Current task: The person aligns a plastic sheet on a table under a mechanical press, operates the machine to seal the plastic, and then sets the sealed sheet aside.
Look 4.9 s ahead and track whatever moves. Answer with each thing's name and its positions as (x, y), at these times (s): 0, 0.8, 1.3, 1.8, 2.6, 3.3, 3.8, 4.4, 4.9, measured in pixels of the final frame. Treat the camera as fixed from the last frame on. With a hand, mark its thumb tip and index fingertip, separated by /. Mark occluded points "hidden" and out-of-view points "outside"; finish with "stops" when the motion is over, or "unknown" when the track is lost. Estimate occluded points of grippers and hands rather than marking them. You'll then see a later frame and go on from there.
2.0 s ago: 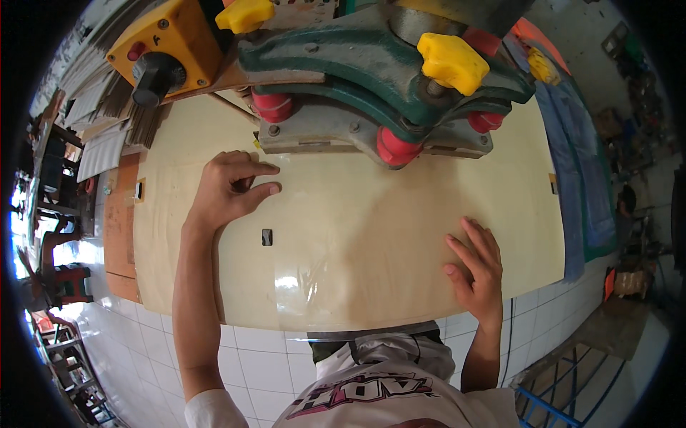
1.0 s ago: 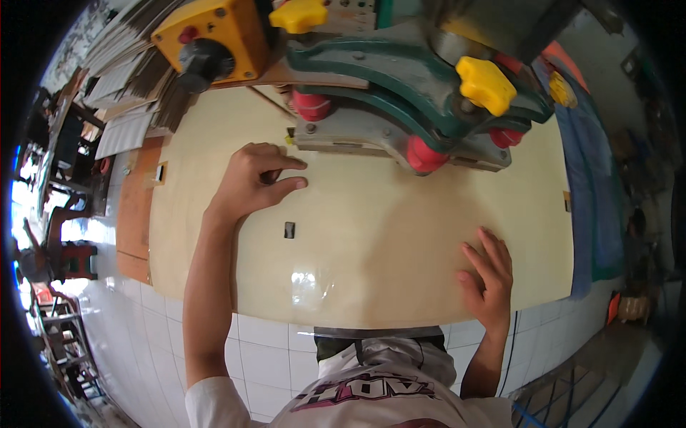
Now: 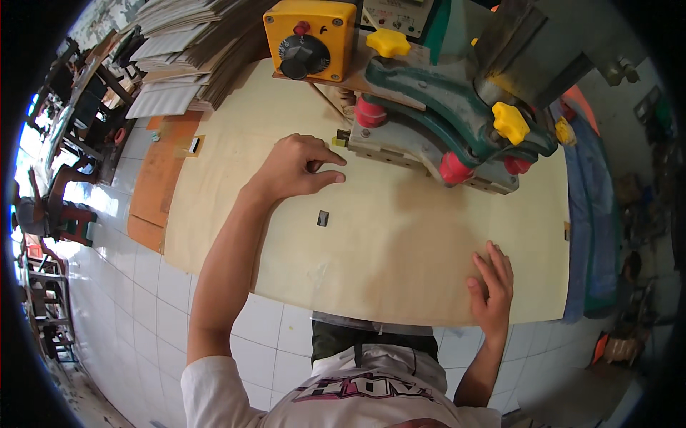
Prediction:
long clear plastic sheet: hidden (595, 213) (592, 232) (608, 216) (453, 325) (430, 368) (436, 404) (429, 373) (422, 292)
left hand: (338, 180)/(340, 164) (338, 163)/(325, 162) (328, 154)/(319, 157) (305, 157)/(295, 162) (390, 331)/(372, 306) (280, 377)/(286, 370) (196, 373)/(183, 366) (156, 289)/(158, 295) (139, 207)/(152, 205)
right hand: (470, 279)/(477, 257) (569, 282)/(580, 269) (573, 282)/(576, 277) (623, 261)/(621, 259) (433, 349)/(411, 331) (521, 314)/(510, 288) (582, 319)/(587, 309) (604, 331)/(604, 324) (611, 274)/(607, 265)

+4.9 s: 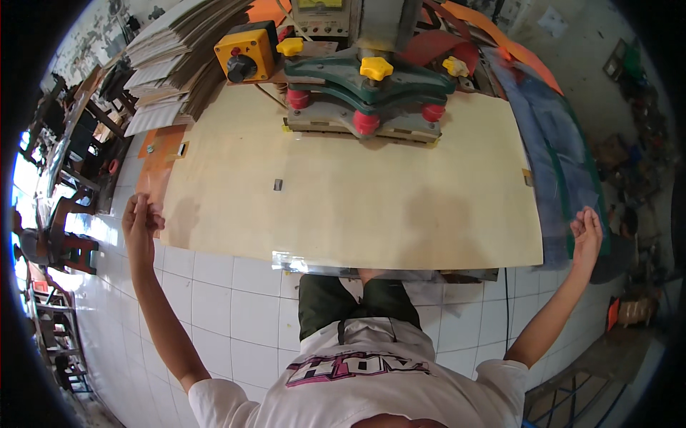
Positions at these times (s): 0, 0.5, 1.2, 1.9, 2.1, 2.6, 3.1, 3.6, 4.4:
long clear plastic sheet: (364, 238) (358, 217) (345, 193) (352, 181) (348, 181) (351, 180) (361, 180) (370, 180) (359, 172)
left hand: (139, 197)/(149, 197) (210, 181)/(226, 176) (168, 166)/(171, 172) (195, 146)/(186, 141) (209, 152)/(201, 144) (209, 153)/(201, 146) (205, 154)/(199, 148) (204, 152)/(196, 146) (223, 141)/(211, 127)
right hand: (589, 214)/(584, 207) (608, 222)/(603, 219) (560, 190)/(558, 198) (537, 176)/(535, 183) (535, 176)/(532, 179) (534, 177)/(532, 180) (531, 178)/(533, 179) (542, 182)/(544, 181) (496, 164)/(506, 153)

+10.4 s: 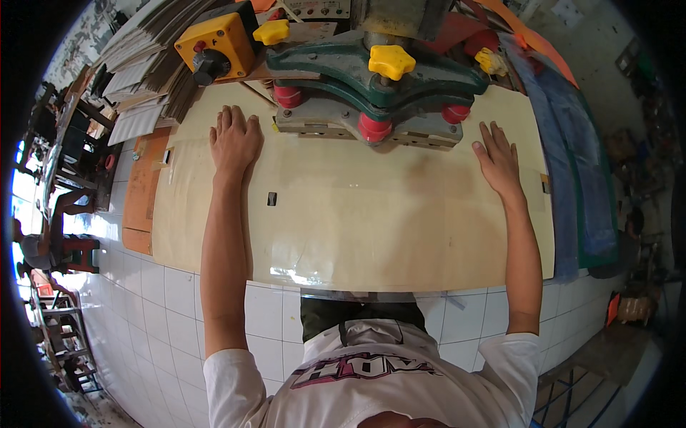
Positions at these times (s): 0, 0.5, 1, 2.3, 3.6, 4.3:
long clear plastic sheet: (363, 157) (362, 156) (357, 157) (361, 189) stops

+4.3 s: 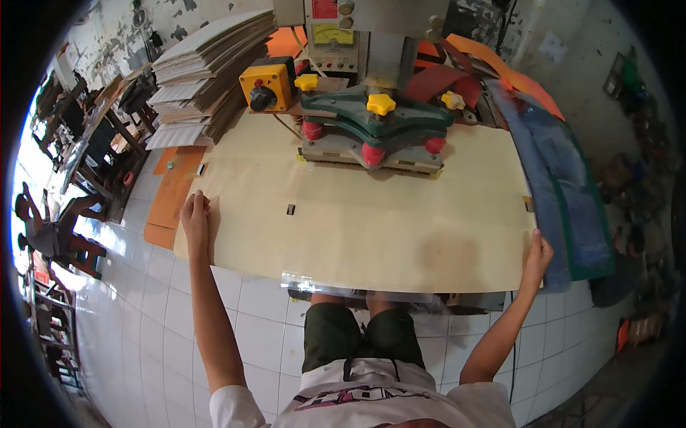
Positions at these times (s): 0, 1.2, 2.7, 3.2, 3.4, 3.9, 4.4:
long clear plastic sheet: (364, 210) (364, 210) (364, 207) (362, 209) (361, 206) (348, 219) (355, 216)
right hand: (538, 230)/(535, 251) (538, 230)/(534, 251) (530, 224)/(536, 220) (519, 221)/(531, 216) (518, 218)/(530, 215) (416, 302)/(409, 302) (568, 238)/(568, 229)

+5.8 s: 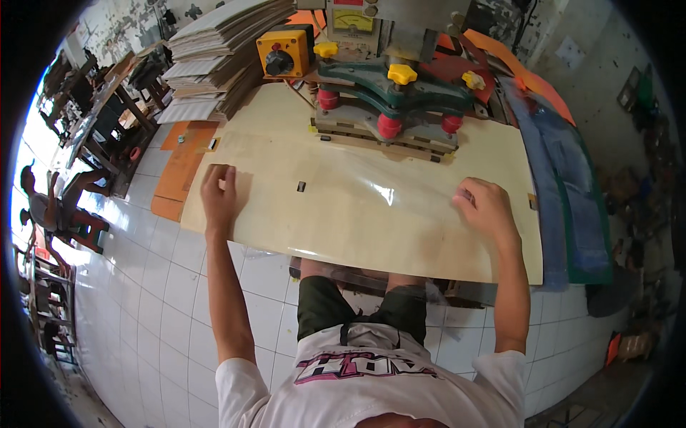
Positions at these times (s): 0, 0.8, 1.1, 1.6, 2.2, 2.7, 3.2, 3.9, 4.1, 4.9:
long clear plastic sheet: (359, 193) (392, 191) (415, 198) (415, 193) (417, 192) (418, 192) (398, 226) (402, 251) (399, 250) (394, 254)
left hand: (230, 168)/(231, 170) (335, 144)/(331, 145) (329, 139)/(321, 147) (309, 133)/(304, 145) (301, 131)/(293, 143) (307, 133)/(302, 145) (328, 175)/(324, 173) (333, 293)/(338, 297) (336, 290)/(353, 291) (321, 260)/(314, 269)
right hand: (459, 200)/(466, 197) (524, 209)/(531, 212) (540, 194)/(541, 206) (535, 193)/(536, 204) (522, 202)/(530, 203) (524, 187)/(522, 189) (480, 206)/(482, 201) (471, 282)/(476, 240) (472, 289)/(476, 240) (498, 259)/(495, 252)

